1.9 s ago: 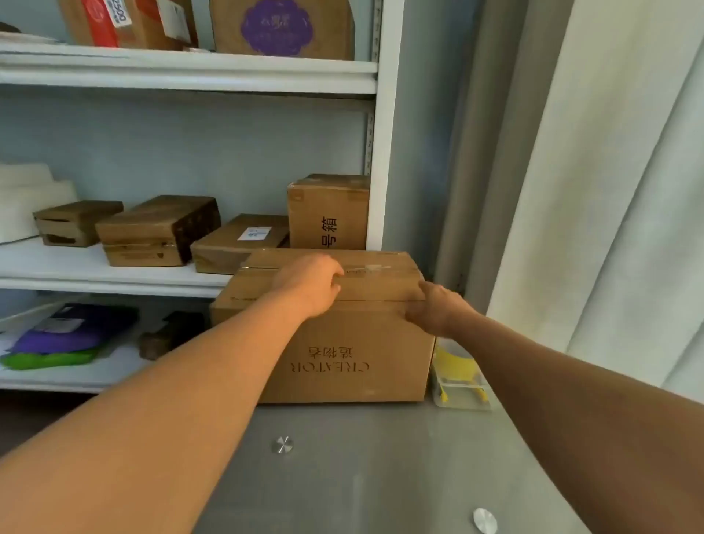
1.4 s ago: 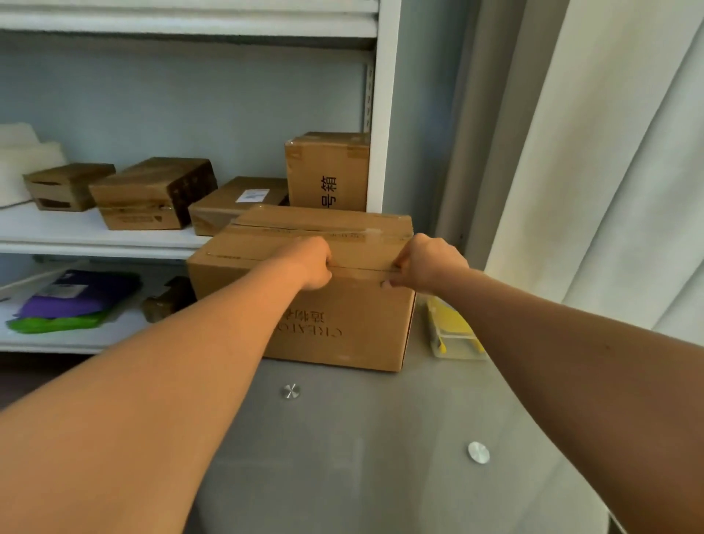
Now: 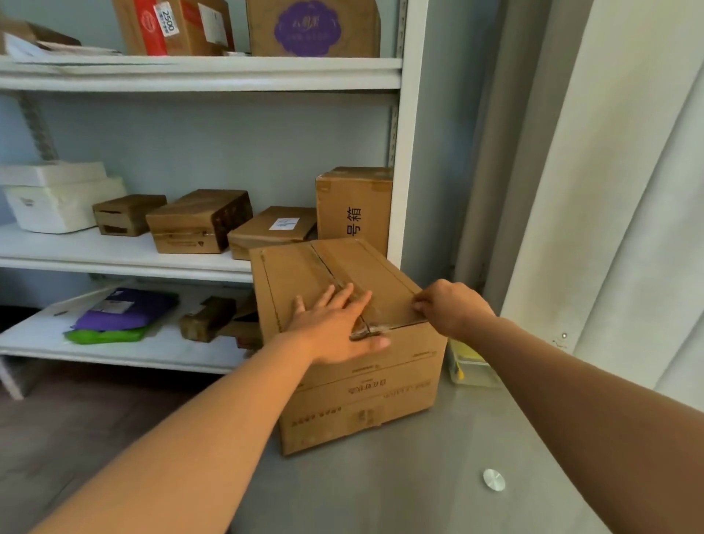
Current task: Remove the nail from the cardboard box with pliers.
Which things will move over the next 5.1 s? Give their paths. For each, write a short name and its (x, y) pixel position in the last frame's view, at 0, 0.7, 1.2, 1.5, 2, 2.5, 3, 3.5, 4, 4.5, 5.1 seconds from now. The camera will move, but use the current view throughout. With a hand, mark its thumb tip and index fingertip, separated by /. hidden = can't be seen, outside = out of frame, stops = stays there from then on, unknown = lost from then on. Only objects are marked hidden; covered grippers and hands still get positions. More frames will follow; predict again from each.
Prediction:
clear plastic lidded container: (473, 364) (473, 364) (473, 364) (476, 341) (490, 377) (493, 380) (495, 375) (496, 374) (499, 373) (502, 368) (497, 364)
yellow tape roll: (468, 351) (468, 351) (468, 351) (468, 351) (468, 351) (468, 351) (468, 351) (468, 351) (468, 351) (483, 351) (474, 356)
left hand: (391, 344)/(373, 291) (395, 344)/(379, 294) (449, 291)/(443, 274) (454, 303)/(457, 294) (469, 329)/(473, 314) (460, 367)/(453, 360) (470, 360)/(466, 368) (470, 361)/(460, 366) (475, 350)/(445, 352) (477, 368)/(479, 357) (466, 369)/(455, 361)
right hand: (410, 300)/(418, 306) (413, 313)/(428, 322) (467, 319)/(473, 303) (434, 343)/(464, 321) (464, 390)/(477, 340) (470, 400)/(483, 347) (464, 395)/(482, 342) (466, 391)/(483, 341) (464, 375)/(487, 340) (528, 319)/(536, 304) (494, 373)/(485, 347)

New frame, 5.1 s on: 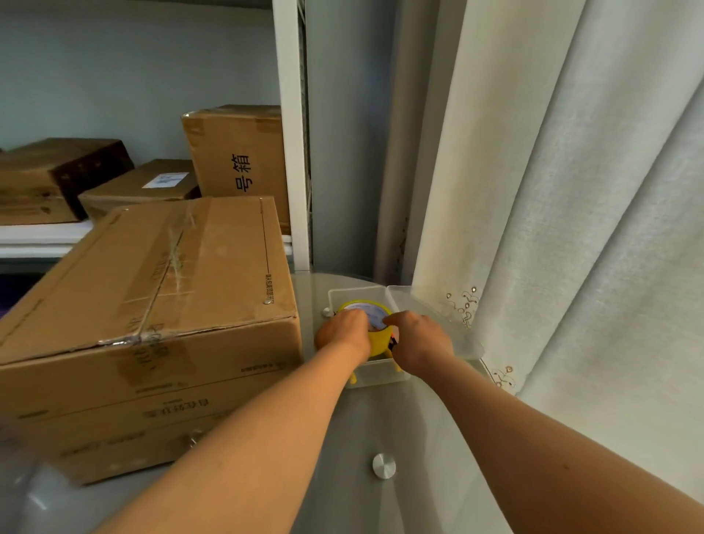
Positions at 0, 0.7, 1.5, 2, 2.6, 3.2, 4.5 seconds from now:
yellow tape roll: (366, 326) (355, 267) (349, 287) (354, 292) (359, 323) stops
yellow and black needle-nose pliers: (376, 361) (344, 359) (349, 356) (386, 284) (380, 295) (345, 330) (301, 530)
left hand: (365, 338)/(356, 329) (349, 275)/(343, 259) (344, 292)/(336, 283) (348, 295)/(343, 289) (385, 354)/(355, 316) (358, 333)/(358, 315) (317, 300)/(356, 279)
right hand: (393, 341)/(386, 311) (332, 352)/(348, 336) (363, 335)/(364, 320) (398, 292)/(400, 287) (397, 294)/(396, 291) (382, 311)/(379, 315) (322, 434)/(369, 388)

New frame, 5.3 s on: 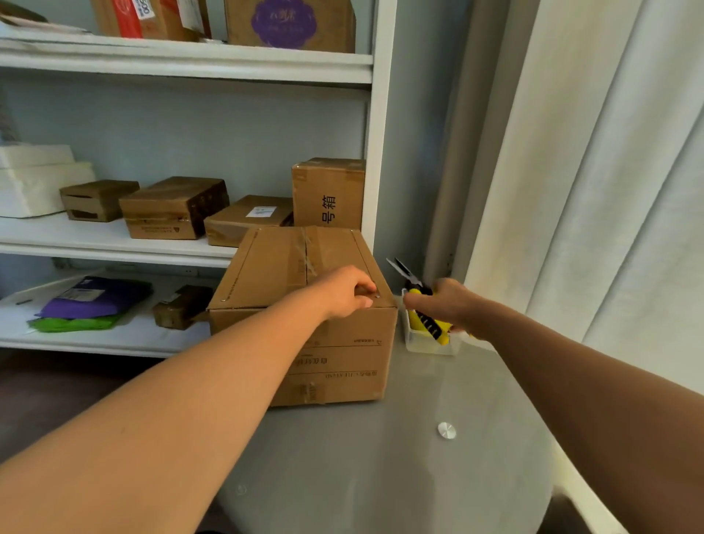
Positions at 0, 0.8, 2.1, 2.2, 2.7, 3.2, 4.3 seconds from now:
yellow and black needle-nose pliers: (420, 295) (422, 300) (435, 301) (435, 304) (434, 297) stops
left hand: (373, 300)/(377, 286) (371, 302)/(383, 287) (385, 294)/(385, 275) (385, 294)/(386, 276) (384, 295)/(385, 278) (382, 295)/(379, 277) (381, 294)/(378, 283)
right hand: (400, 298)/(421, 302) (412, 307)/(426, 301) (434, 308)/(428, 291) (430, 314)/(427, 296) (434, 302)/(429, 289) stops

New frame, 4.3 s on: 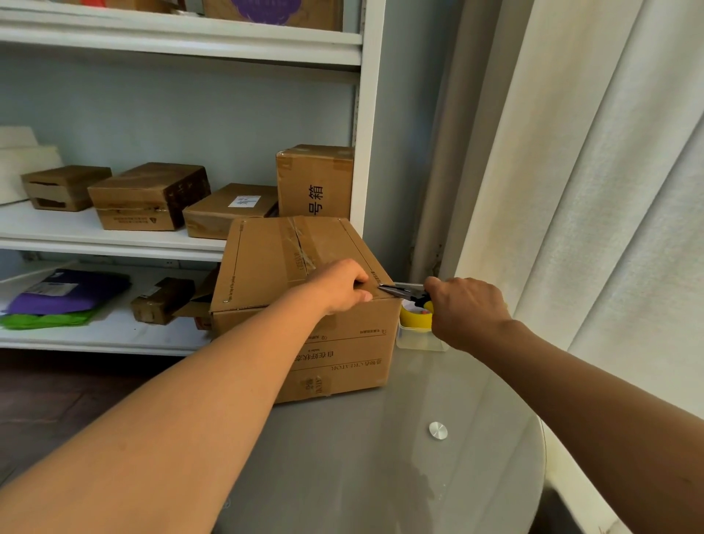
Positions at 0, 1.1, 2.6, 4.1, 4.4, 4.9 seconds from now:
right hand: (427, 304)/(427, 287) (429, 308)/(426, 288) (431, 317)/(435, 294) (438, 322)/(435, 300) (439, 314)/(437, 295) (434, 321)/(431, 302)

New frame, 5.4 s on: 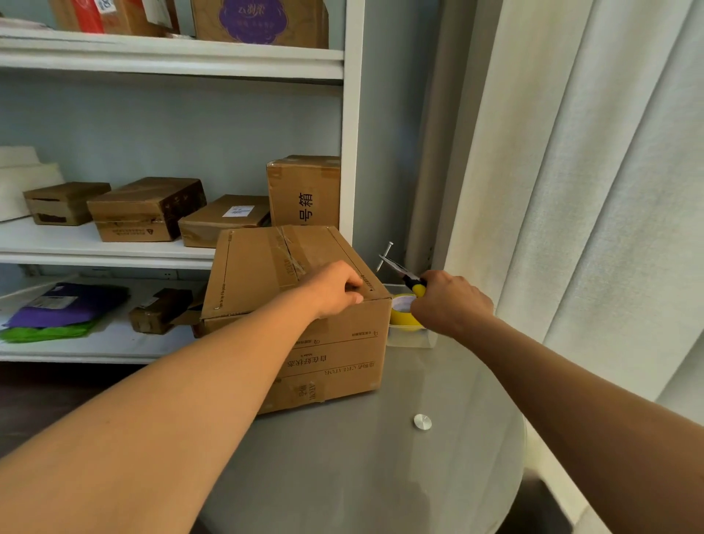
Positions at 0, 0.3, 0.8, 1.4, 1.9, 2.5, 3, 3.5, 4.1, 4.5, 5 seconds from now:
large brown cardboard box: (295, 315) (295, 315) (295, 315) (295, 315) (295, 315) (273, 323) (261, 315) (251, 313) stops
yellow and black needle-nose pliers: (414, 283) (442, 304) (448, 372) (439, 375) (410, 329) (372, 266) (352, 276) (392, 304) (390, 303) (372, 290) (337, 270)
silver metal nail: (385, 257) (417, 282) (426, 361) (417, 367) (410, 372) stops
left hand: (363, 295)/(364, 279) (396, 255)/(408, 253) (412, 342)/(421, 351) (417, 351)/(416, 357) (433, 275)/(442, 259) (258, 296)/(283, 289) (308, 333)/(321, 276) (353, 320)/(339, 274) (346, 315)/(348, 278) (373, 266)/(374, 291) (356, 317)/(336, 267)
right hand: (404, 294)/(419, 284) (442, 312)/(454, 310) (456, 375)/(461, 373) (440, 390)/(448, 387) (413, 313)/(426, 317) (351, 285)/(376, 281) (348, 290)/(354, 286) (395, 320)/(394, 311) (391, 312)/(399, 300) (372, 269)/(364, 292) (342, 275)/(330, 277)

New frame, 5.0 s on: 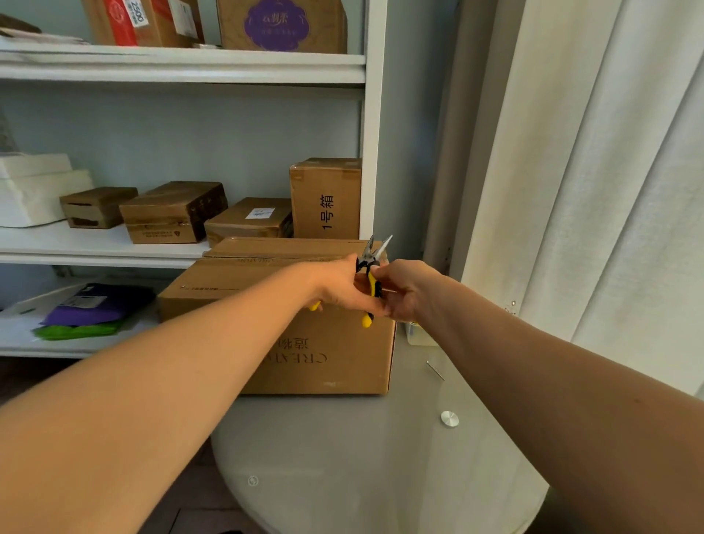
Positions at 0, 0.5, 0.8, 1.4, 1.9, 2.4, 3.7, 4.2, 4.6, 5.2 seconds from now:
yellow and black needle-nose pliers: (367, 270) (340, 298) (333, 295) (331, 292) (336, 293) (347, 309) (331, 296) stops
left hand: (387, 315)/(365, 267) (317, 327)/(348, 277) (306, 315)/(344, 273) (306, 309)/(346, 270) (314, 310)/(348, 274) (346, 329)/(341, 303) (321, 310)/(346, 272) (326, 316)/(346, 281) (323, 315)/(343, 278) (322, 312)/(339, 290)
right hand: (372, 274)/(360, 276) (374, 311)/(382, 286) (377, 311)/(383, 288) (377, 310)/(381, 288) stops

